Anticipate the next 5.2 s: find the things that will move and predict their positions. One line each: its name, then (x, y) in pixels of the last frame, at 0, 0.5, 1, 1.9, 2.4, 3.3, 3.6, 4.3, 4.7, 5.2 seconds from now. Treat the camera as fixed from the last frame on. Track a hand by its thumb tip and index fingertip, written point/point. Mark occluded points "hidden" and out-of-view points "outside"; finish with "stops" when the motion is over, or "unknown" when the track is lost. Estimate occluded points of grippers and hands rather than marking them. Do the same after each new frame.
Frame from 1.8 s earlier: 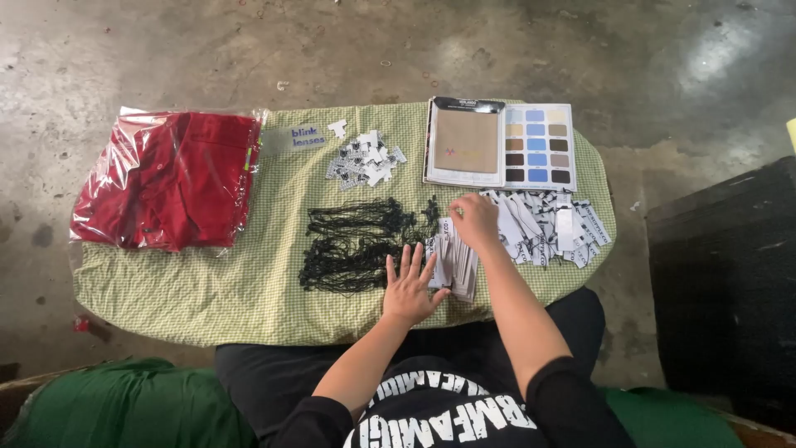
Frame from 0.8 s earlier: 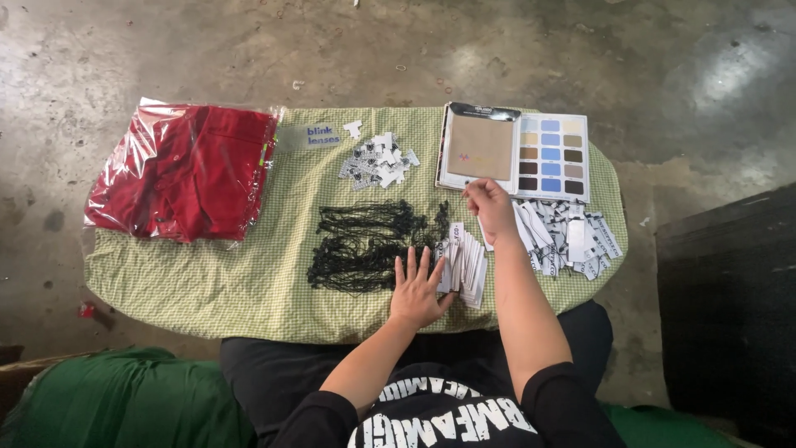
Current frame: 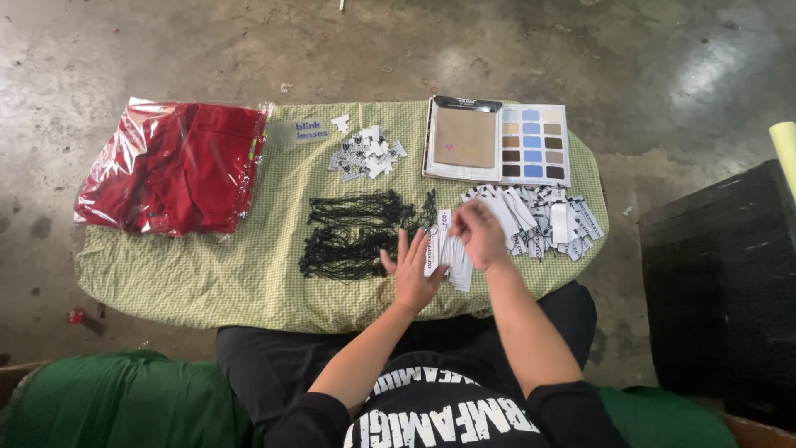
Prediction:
black tag string: (455, 224) (500, 255) (451, 279) (457, 274) (464, 271) (449, 286) (457, 256) (462, 254) (453, 251) (460, 248)
left hand: (446, 265)/(428, 238) (443, 277)/(441, 278) (441, 275)/(435, 279) (430, 280)/(431, 267) (449, 274)/(455, 265) (427, 248)/(429, 236) (428, 249)/(434, 233) (417, 244)/(405, 217) (432, 258)/(436, 242) (435, 255)/(440, 239)
right hand: (463, 207)/(465, 213) (518, 231)/(522, 235) (445, 282)/(440, 261) (453, 272)/(451, 270) (464, 256)/(463, 257) (430, 277)/(429, 274) (447, 246)/(448, 249) (449, 253)/(449, 253) (453, 241)/(449, 241) (451, 238)/(450, 238)

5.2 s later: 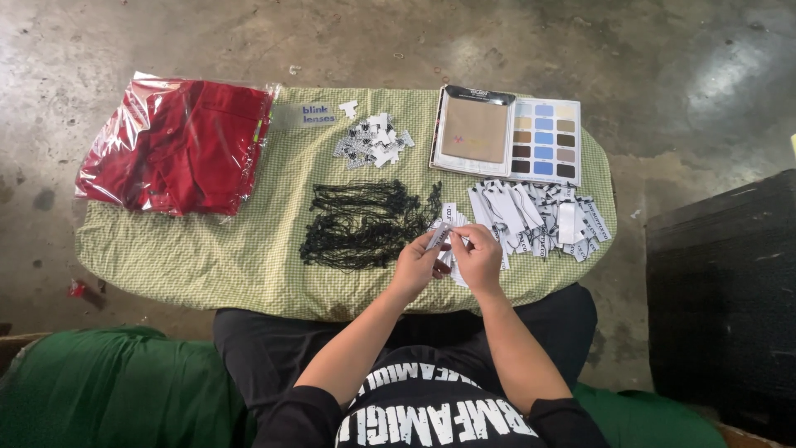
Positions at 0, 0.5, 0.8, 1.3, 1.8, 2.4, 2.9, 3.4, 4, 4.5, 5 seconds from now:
white paper hang tag: (437, 238) (444, 244) (452, 252) (442, 260) (435, 260) (428, 254) (404, 230) (409, 236) (429, 239) stops
black tag string: (463, 241) (464, 239) (458, 247) (453, 252) (450, 245) (440, 250) (423, 267) (425, 267) hidden hidden hidden
left hand: (436, 247)/(442, 232) (441, 254)/(447, 238) (443, 259)/(449, 255) (441, 257)/(448, 258) (434, 245)/(442, 249) (426, 238)/(434, 238) (403, 218)/(416, 223) (399, 219)/(415, 214) (435, 232)/(442, 227) (436, 236)/(444, 228) (431, 231)/(438, 219)
right hand: (454, 232)/(453, 231) (455, 236)/(453, 230) (458, 249)/(448, 241) (452, 252)/(453, 252) (450, 240)/(450, 243) (435, 250)/(438, 253) (421, 294)/(426, 295) (428, 307)/(433, 309) (440, 262)/(438, 249) (442, 269)/(439, 270) (448, 269)/(445, 274)

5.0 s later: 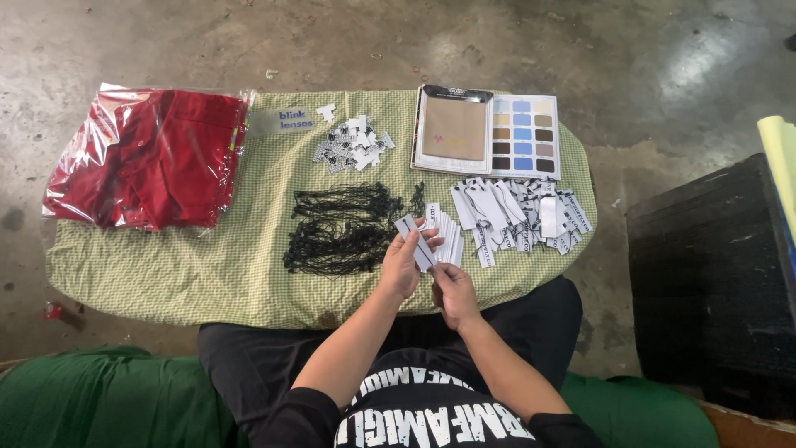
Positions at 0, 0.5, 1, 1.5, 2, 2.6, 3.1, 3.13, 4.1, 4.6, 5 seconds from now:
white paper hang tag: (415, 243) (509, 202) (510, 201) (510, 201) (510, 201) (510, 201) hidden hidden hidden hidden hidden
black tag string: hidden hidden hidden (445, 198) (440, 200) (434, 242) (472, 254) (476, 254) (448, 269) stops
left hand: (415, 231)/(421, 219) (414, 246)/(407, 232) (419, 264)/(415, 246) (425, 272)/(419, 248) (425, 274)/(420, 247) (424, 261)/(421, 240) (420, 263)/(418, 264) (420, 262)/(418, 264) (426, 260)/(421, 253) (429, 269)/(415, 255) (412, 262)/(413, 250)
right hand: (434, 268)/(431, 273) (517, 221)/(515, 224) (522, 226)/(530, 226) (442, 195)/(445, 196) (440, 189)/(440, 189) (435, 234)/(432, 239) (474, 246)/(471, 250) (471, 248)/(472, 246) (439, 262)/(436, 262) (444, 264)/(444, 265) (441, 264)/(444, 263)

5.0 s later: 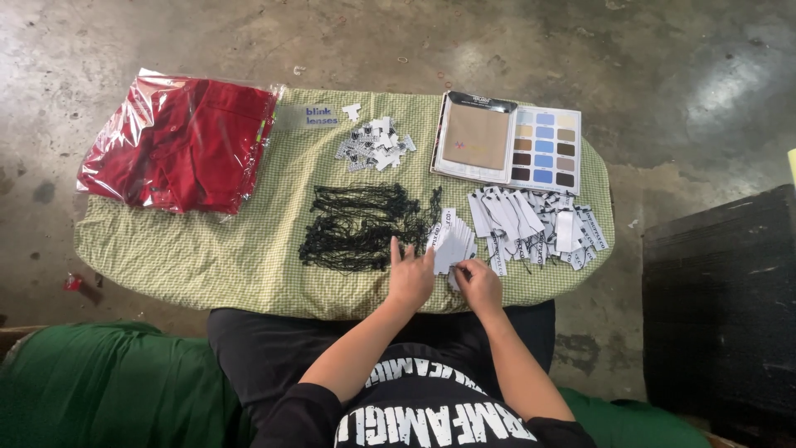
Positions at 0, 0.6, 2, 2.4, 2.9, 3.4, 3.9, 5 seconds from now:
white paper hang tag: (443, 256) (445, 257) (433, 273) (436, 270) (420, 245) (425, 240) (437, 241) (530, 218)
black tag string: (464, 273) (474, 262) (456, 257) (444, 254) (433, 276) hidden hidden hidden
left hand: (426, 266)/(427, 254) (431, 254)/(430, 257) (435, 262)/(439, 251) (427, 255)/(430, 251) (409, 235)/(411, 233) (412, 231)/(416, 227) (421, 230)/(424, 226) (430, 269)/(429, 256)
right hand: (455, 270)/(457, 270) (465, 253)/(464, 257) (442, 252)/(442, 254) (445, 255)/(442, 256) (430, 290)/(428, 291) (437, 260)/(445, 252) (444, 263)/(445, 269) (534, 231)/(531, 238)

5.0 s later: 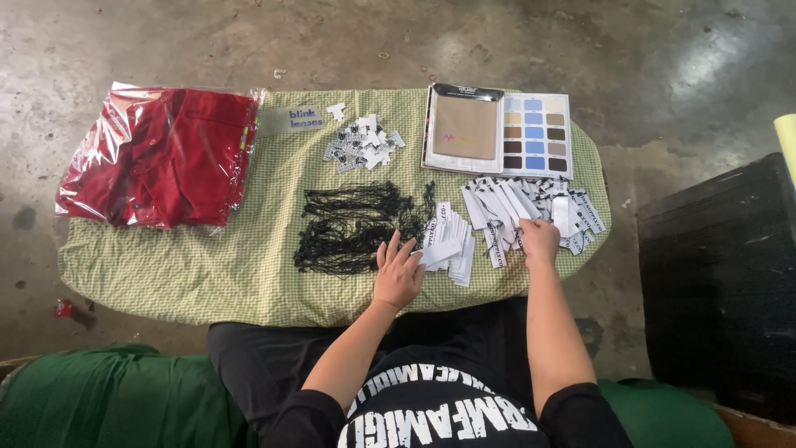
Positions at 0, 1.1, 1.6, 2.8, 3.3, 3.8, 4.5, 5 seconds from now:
black tag string: hidden hidden (430, 191) (440, 199) (454, 190) (487, 250) (462, 265) (473, 257)
left hand: (423, 267)/(420, 254) (430, 271)/(424, 247) (430, 274)/(426, 251) (425, 267)/(418, 243) (431, 211)/(429, 208) (430, 245)/(429, 242) (437, 253)/(438, 255) (427, 253)/(425, 245)
right hand: (523, 219)/(520, 226) (504, 203)/(511, 198) (431, 186)/(433, 183) (449, 185)/(450, 182) (463, 179)/(463, 177) (481, 255)/(481, 239) (449, 261)/(450, 259) (465, 251)/(464, 254)

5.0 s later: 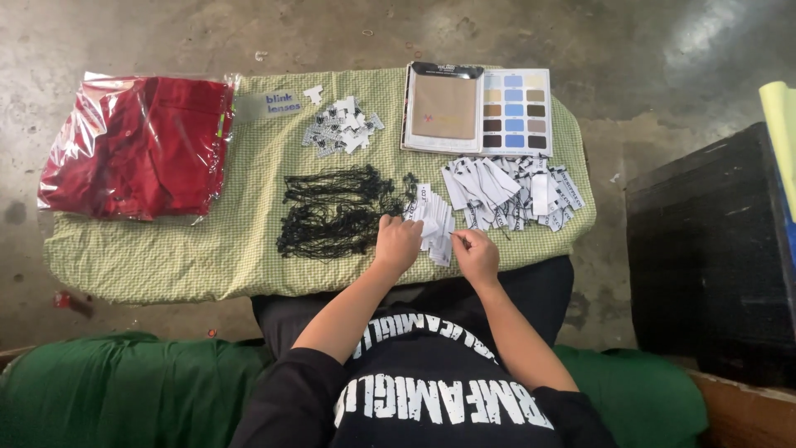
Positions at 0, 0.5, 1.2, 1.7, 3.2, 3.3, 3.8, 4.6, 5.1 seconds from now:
white paper hang tag: (429, 229) (419, 221) (423, 232) (430, 236) (428, 234) (428, 237) (449, 241) (438, 243) (434, 215)
black tag string: (463, 240) (449, 226) (457, 226) (452, 224) (442, 230) (428, 223) (427, 216) (441, 219) hidden
left hand: (418, 237)/(416, 229) (412, 234)/(413, 209) (417, 221)/(417, 217) (427, 224)/(425, 222) (425, 225)/(427, 226) (417, 217)/(418, 218) (378, 204)/(384, 206) (434, 229)/(434, 229) (419, 210)/(420, 213)
right hand: (455, 235)/(454, 238) (439, 223)/(441, 223) (446, 223)/(446, 222) (443, 217)/(444, 219) (439, 232)/(444, 230) (442, 233)/(446, 232) (469, 228)/(471, 227) (444, 220)/(444, 215) (442, 232)/(443, 236)

